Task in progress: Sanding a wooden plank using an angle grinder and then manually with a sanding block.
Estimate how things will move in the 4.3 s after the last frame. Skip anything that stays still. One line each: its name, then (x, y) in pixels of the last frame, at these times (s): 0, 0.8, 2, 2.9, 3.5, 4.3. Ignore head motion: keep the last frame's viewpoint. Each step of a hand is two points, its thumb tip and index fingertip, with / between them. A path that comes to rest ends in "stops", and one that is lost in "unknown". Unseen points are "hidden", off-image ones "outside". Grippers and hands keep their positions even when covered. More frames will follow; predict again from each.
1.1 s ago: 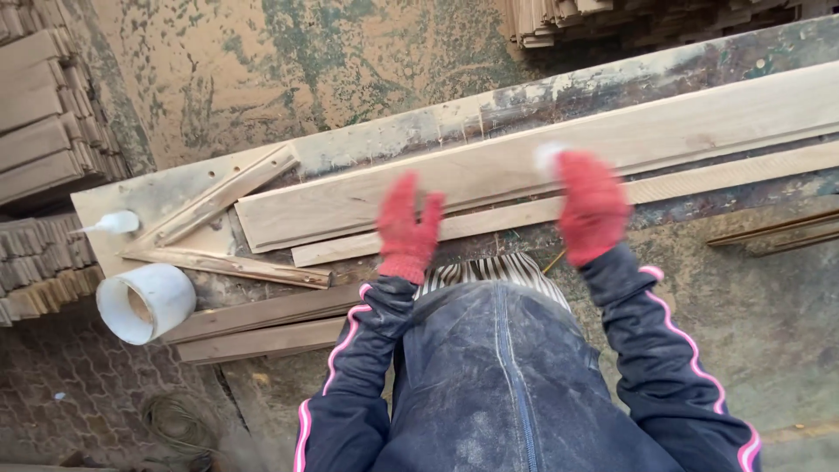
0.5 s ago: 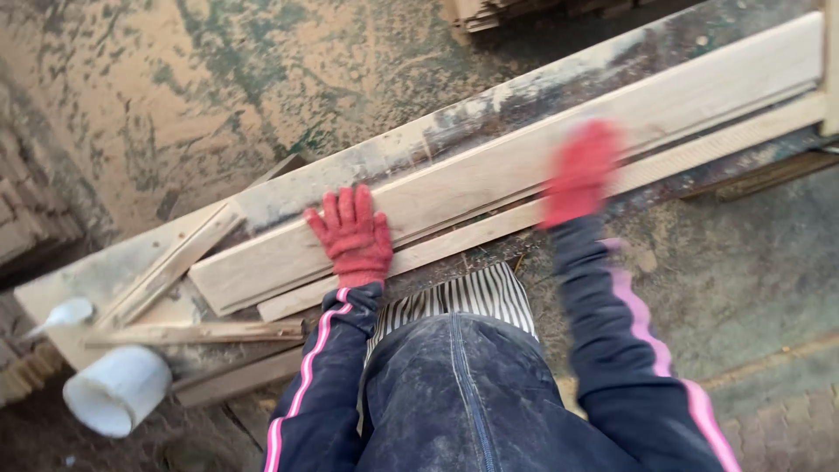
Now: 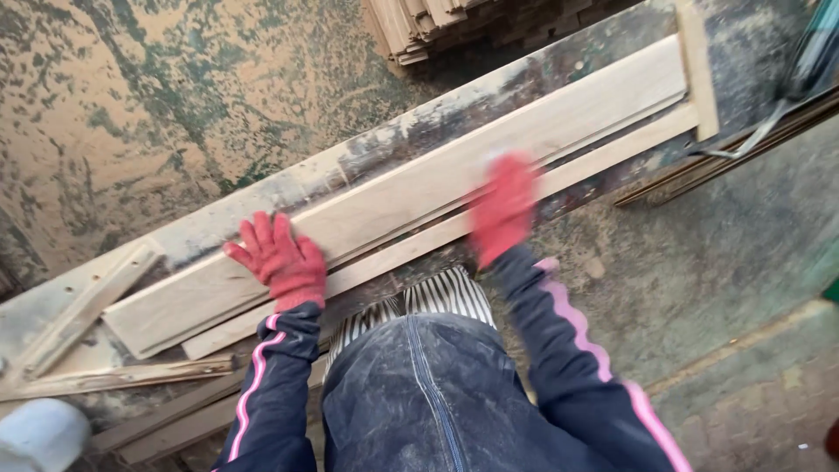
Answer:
small white sanding block: (502, 163) (601, 115) (708, 78) (631, 89) (513, 151) (659, 81)
long pale wooden plank: (413, 197) (451, 189) (453, 197) (421, 197) (398, 219) (439, 191)
left hand: (305, 238)/(282, 215) (427, 205)/(398, 175) (426, 212)/(396, 185) (419, 203)/(395, 172) (458, 219)/(447, 187) (462, 208)/(448, 180)
right hand: (496, 175)/(496, 148) (561, 134)/(596, 105) (674, 96)/(711, 72) (610, 114)/(639, 80) (514, 156)/(500, 146) (646, 107)/(641, 78)

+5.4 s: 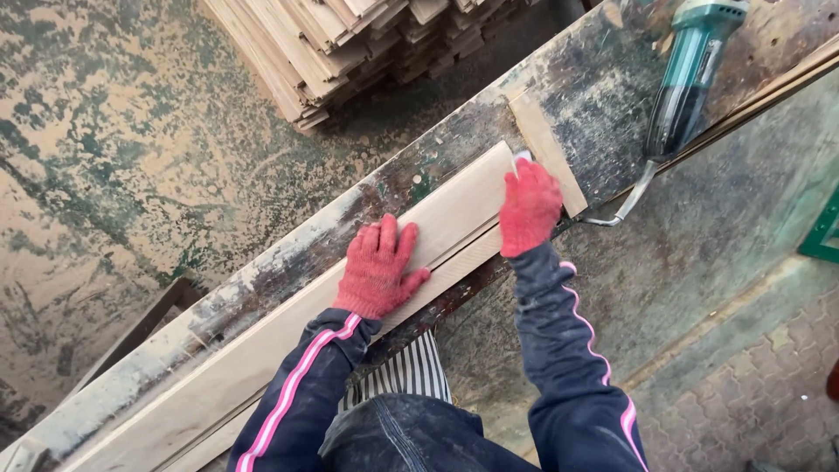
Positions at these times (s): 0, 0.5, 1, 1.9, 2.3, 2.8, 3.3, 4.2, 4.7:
small white sanding block: (522, 163) (504, 149) (509, 136) (560, 161) (542, 174) (518, 140) (538, 162) (500, 124) (451, 209)
right hand: (504, 173)/(515, 159) (492, 165)/(500, 147) (498, 160)/(509, 147) (555, 181)/(559, 172) (534, 183)/(555, 162) (513, 158)/(533, 139) (526, 179)/(542, 162) (501, 147)/(512, 136) (459, 216)/(478, 190)

